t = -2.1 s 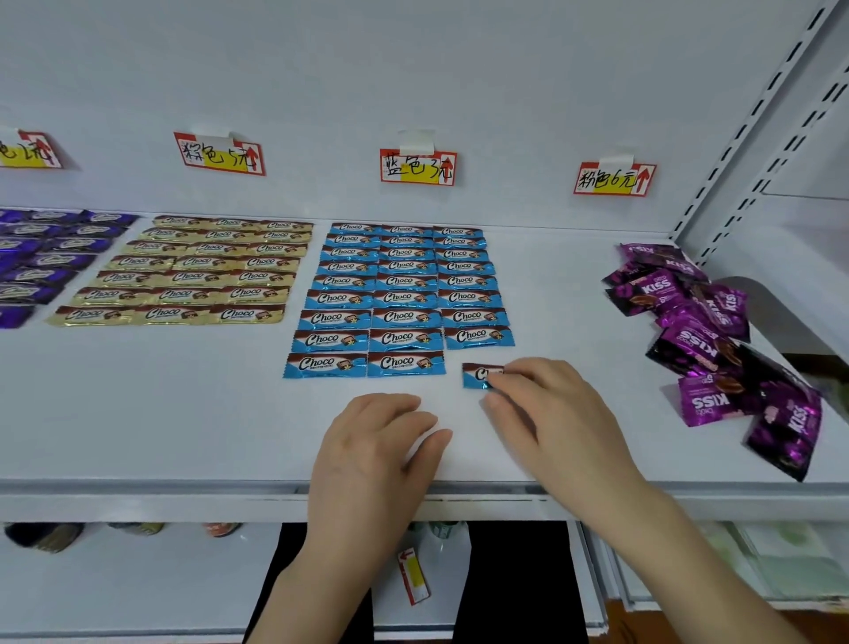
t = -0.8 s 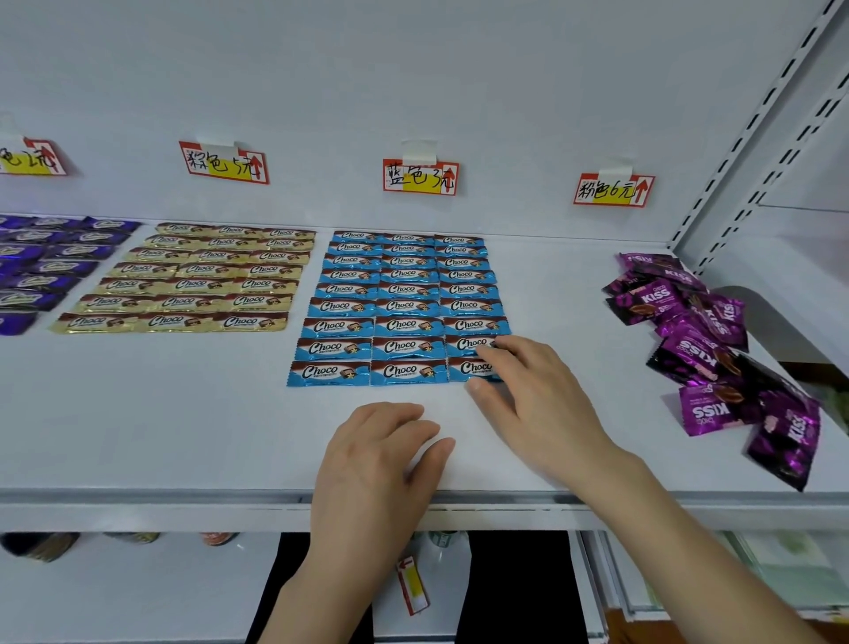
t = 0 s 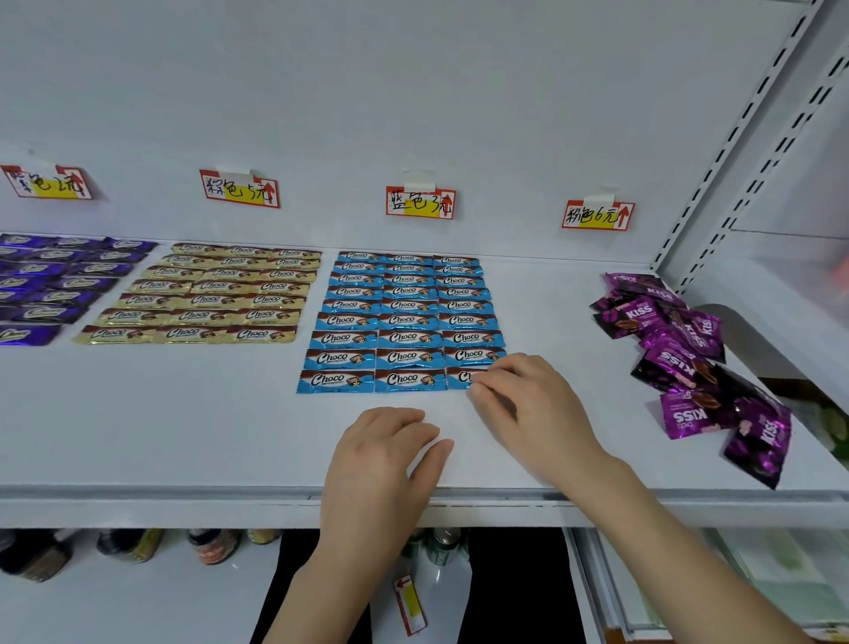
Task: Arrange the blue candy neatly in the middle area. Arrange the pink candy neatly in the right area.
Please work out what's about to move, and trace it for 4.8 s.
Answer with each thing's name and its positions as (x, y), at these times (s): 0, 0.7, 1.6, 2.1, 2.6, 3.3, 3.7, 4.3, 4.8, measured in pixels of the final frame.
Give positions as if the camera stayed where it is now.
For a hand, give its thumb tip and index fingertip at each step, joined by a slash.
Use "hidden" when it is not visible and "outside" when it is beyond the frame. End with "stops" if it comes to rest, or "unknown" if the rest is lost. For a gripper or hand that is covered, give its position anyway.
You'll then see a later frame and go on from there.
blue Choco candy packet: (475, 378) (495, 376) stops
heap of pink KISS candy packets: (707, 389) (707, 389) (726, 389) (700, 381) (673, 379) (659, 385) (696, 373) (634, 395) (626, 400)
pink KISS candy packet: (637, 283) (637, 283) (637, 283) (637, 283) (637, 283) (637, 283) (623, 278) (654, 318) (669, 325)
left hand: (440, 462)/(434, 445) (490, 424)/(486, 402) (778, 443)/(696, 337) (714, 425)/(661, 366) (720, 420)/(658, 361) (689, 427)/(620, 340) (691, 420)/(621, 344) (668, 328)/(587, 295) (641, 346)/(598, 333)
right hand: (470, 384)/(468, 376) (704, 401)/(696, 400) (752, 376)/(733, 379) (688, 347)/(667, 347) (627, 296)/(615, 285) (604, 324)/(587, 310) (631, 274)/(619, 293) (644, 313)/(636, 296) (668, 310)/(667, 300)

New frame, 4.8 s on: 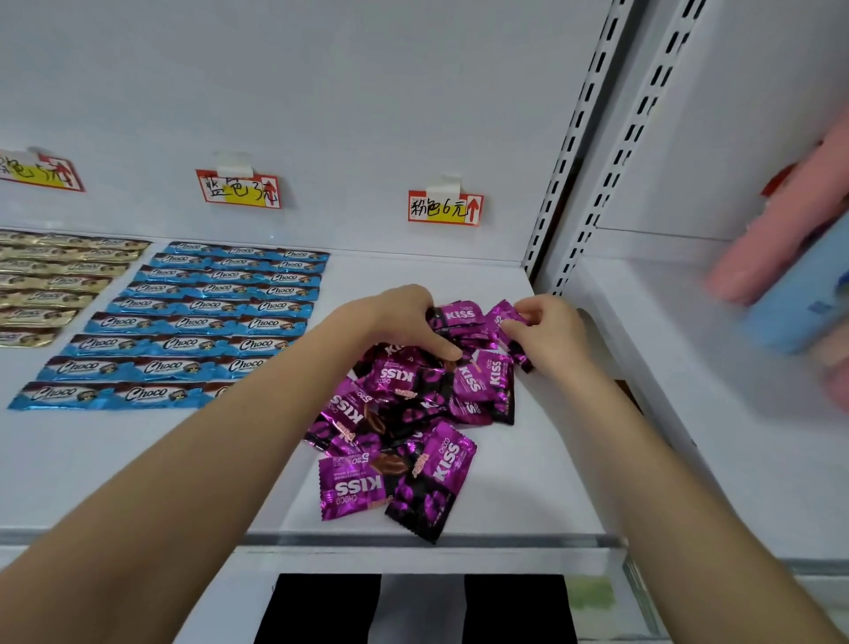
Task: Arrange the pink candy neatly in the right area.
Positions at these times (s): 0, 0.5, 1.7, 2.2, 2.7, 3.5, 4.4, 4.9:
small bunch of pink KISS candy packets: (444, 329) (420, 296) (331, 262) (344, 284) (280, 295) (242, 301) (245, 310) (244, 313)
pink KISS candy packet: (513, 332) (526, 329) (464, 320) (432, 274) (412, 249) (384, 269) (362, 261) (368, 261)
pink KISS candy packet: hidden hidden (387, 252) (396, 269) (326, 288) (293, 287) (293, 299) (294, 301)
left hand: (463, 356)/(428, 340) (429, 308)/(412, 294) (343, 256)/(327, 256) (372, 278)/(357, 267) (297, 286)/(275, 278) (252, 283)/(238, 278) (253, 293)/(241, 286) (254, 297)/(237, 287)
right hand: (504, 316)/(512, 304) (519, 306)/(526, 297) (464, 301)/(467, 295) (434, 257)/(431, 250) (417, 244)/(431, 201) (383, 277)/(384, 270) (354, 272)/(361, 259) (353, 227)/(353, 223)

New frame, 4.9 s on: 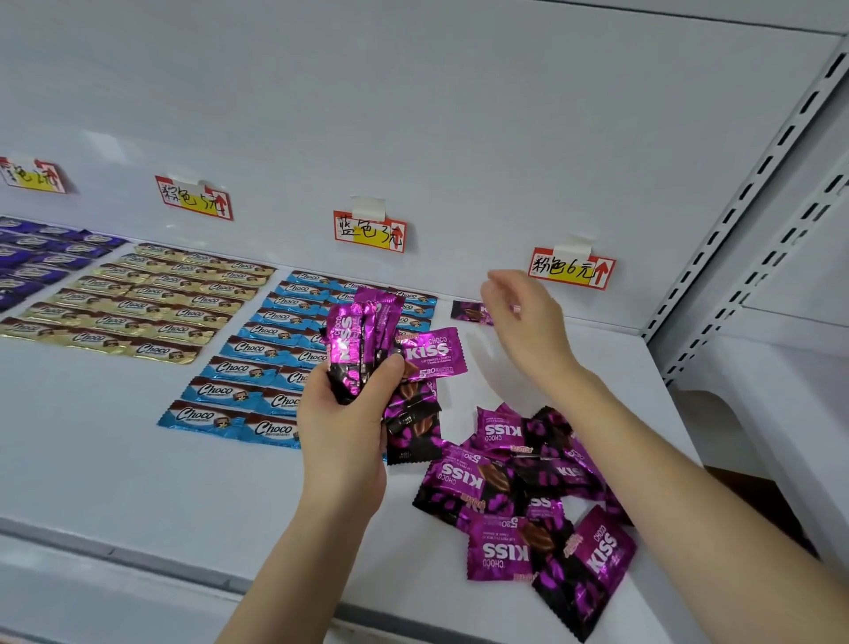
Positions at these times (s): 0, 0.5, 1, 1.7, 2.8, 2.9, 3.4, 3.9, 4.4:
small bunch of pink KISS candy packets: (382, 368) (411, 364) (432, 346) (437, 357) (489, 375) (504, 377) (502, 389) (492, 385) (500, 377)
pink KISS candy packet: (422, 356) (504, 330) (556, 348) (546, 322) stops
pink KISS candy packet: hidden hidden hidden hidden hidden hidden (601, 370) (638, 343) (615, 372)
left hand: (395, 354)/(377, 340) (434, 360)/(414, 342) (453, 341)/(437, 327) (459, 349)/(442, 333) (521, 379)/(500, 353) (538, 384)/(517, 350) (539, 396)/(516, 359) (527, 389)/(503, 361) (535, 385)/(512, 357)
right hand: (484, 284)/(478, 278) (529, 335)/(530, 335) (573, 343)/(585, 318) (537, 336)/(535, 324) (551, 439)/(539, 429) (575, 427)/(543, 424) (603, 381)/(613, 351) (654, 340)/(672, 332) (616, 362)/(614, 367)

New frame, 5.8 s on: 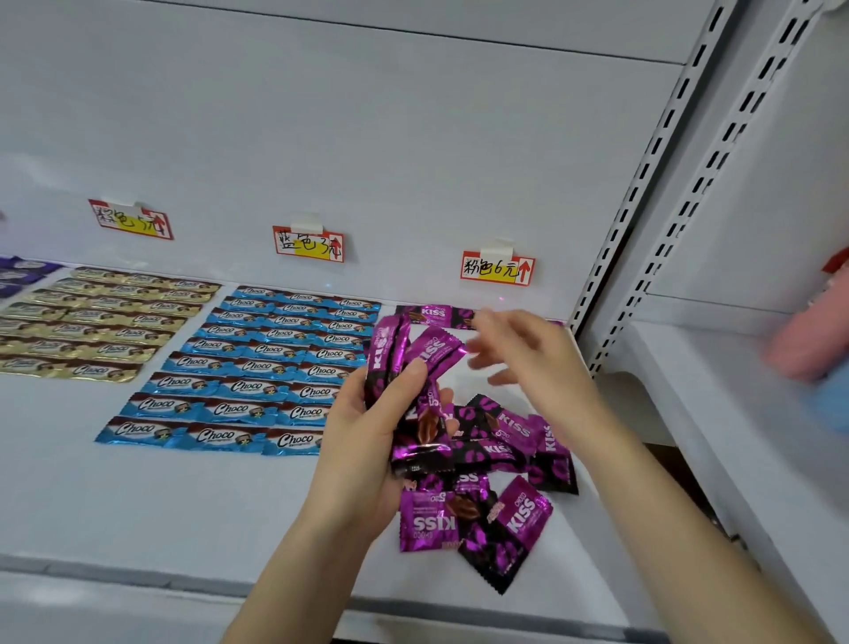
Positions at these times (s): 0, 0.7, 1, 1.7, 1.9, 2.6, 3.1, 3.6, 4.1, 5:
small bunch of pink KISS candy packets: (414, 388) (353, 413) (332, 409) (338, 403) (335, 402) (341, 403) (347, 407) (375, 421) stops
pink KISS candy packet: (427, 361) (444, 326) (442, 354) (425, 339) (420, 336) stops
pink KISS candy packet: hidden (334, 380) (313, 375) (322, 369) (319, 368) (323, 371) (333, 372) (418, 346) (505, 363) (477, 344)
left hand: (430, 367)/(429, 353) (344, 375)/(357, 364) (321, 374)/(330, 365) (328, 366)/(339, 359) (325, 366)/(336, 360) (331, 369)/(340, 360) (343, 381)/(348, 362) (376, 380)/(384, 365) (374, 383)/(384, 372) (374, 383)/(383, 373)
right hand: (473, 313)/(465, 328) (461, 311)/(452, 315) (444, 360)/(436, 356) (434, 354)/(435, 362) (430, 352)/(433, 358) (427, 350)/(427, 355) (427, 331)/(419, 318) (428, 334)/(427, 330) (523, 383)/(500, 369) (489, 342)/(477, 343)

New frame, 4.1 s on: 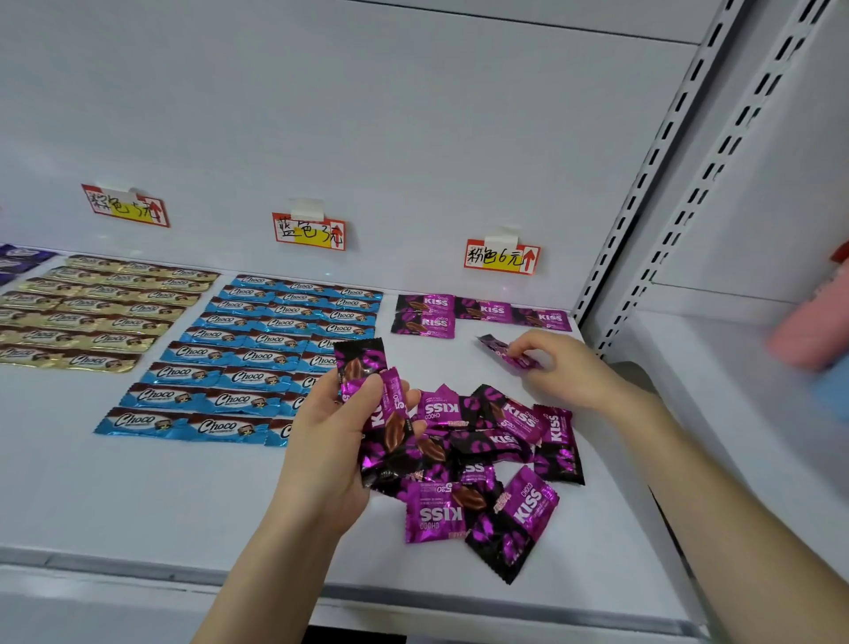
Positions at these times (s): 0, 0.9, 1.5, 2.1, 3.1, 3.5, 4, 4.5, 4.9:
small bunch of pink KISS candy packets: (378, 412) (379, 411) (375, 410) (364, 359) hidden hidden hidden hidden hidden
pink KISS candy packet: (509, 353) (480, 334) (479, 331) (489, 332) stops
pink KISS candy packet: (391, 428) (390, 428) (388, 426) (398, 382) (560, 372) (553, 347) (541, 337) stops
pink KISS candy packet: (362, 376) (362, 375) (357, 376) (349, 338) (425, 381) (422, 382) (418, 384) (417, 386) (444, 388)
left hand: (379, 373)/(389, 362) (379, 373)/(388, 363) (372, 371)/(384, 364) (367, 331)/(369, 317) (431, 372)/(446, 369) (427, 371)/(442, 365) (424, 375)/(438, 368) (427, 385)/(431, 369) (447, 403)/(441, 382)
right hand: (527, 373)/(504, 359) (492, 331)/(480, 333) (492, 329)/(482, 333) (409, 389)/(421, 386) (579, 356)/(591, 353) (555, 351)/(547, 371) (548, 337)/(535, 351) (560, 329)/(555, 359) (484, 358)/(473, 343)

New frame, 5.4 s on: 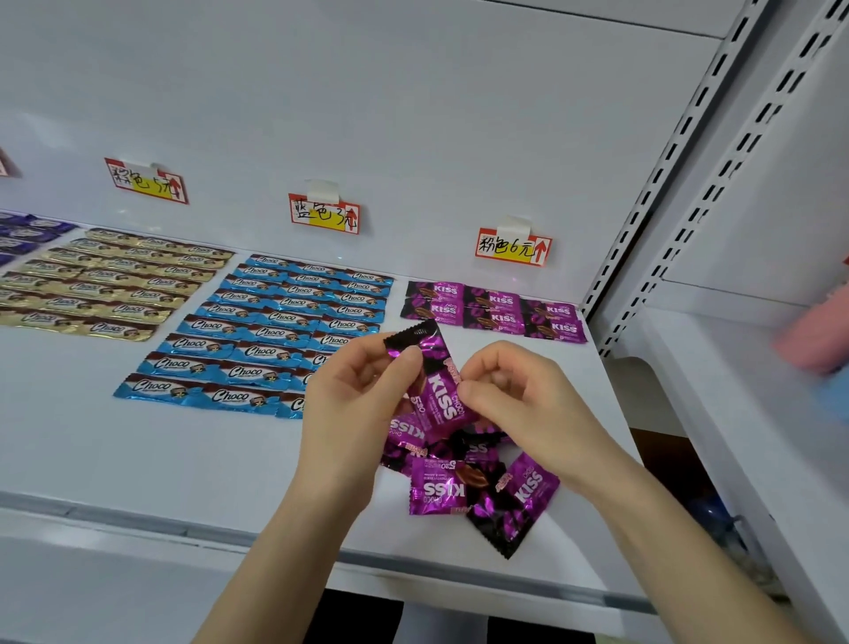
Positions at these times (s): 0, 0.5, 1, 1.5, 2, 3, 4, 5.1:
heap of pink KISS candy packets: (471, 471) (471, 471) (471, 471) (471, 471) (471, 471) (504, 444) (467, 431) (426, 392)
pink KISS candy packet: (430, 378) (435, 344) (429, 336) (427, 330) (440, 335) stops
left hand: (419, 349)/(420, 350) (436, 468)/(421, 422) (437, 472)/(423, 427) (439, 470)/(426, 423) (459, 464)/(429, 403) (514, 479)/(479, 372) (470, 433)/(450, 407) (410, 337)/(394, 331)
right hand: (449, 389)/(453, 388) (451, 327)/(444, 326) (443, 337)/(435, 338) (441, 332)/(435, 338) (483, 339)/(479, 323) (525, 461)/(532, 420) (513, 458)/(496, 411) (449, 372)/(436, 342)

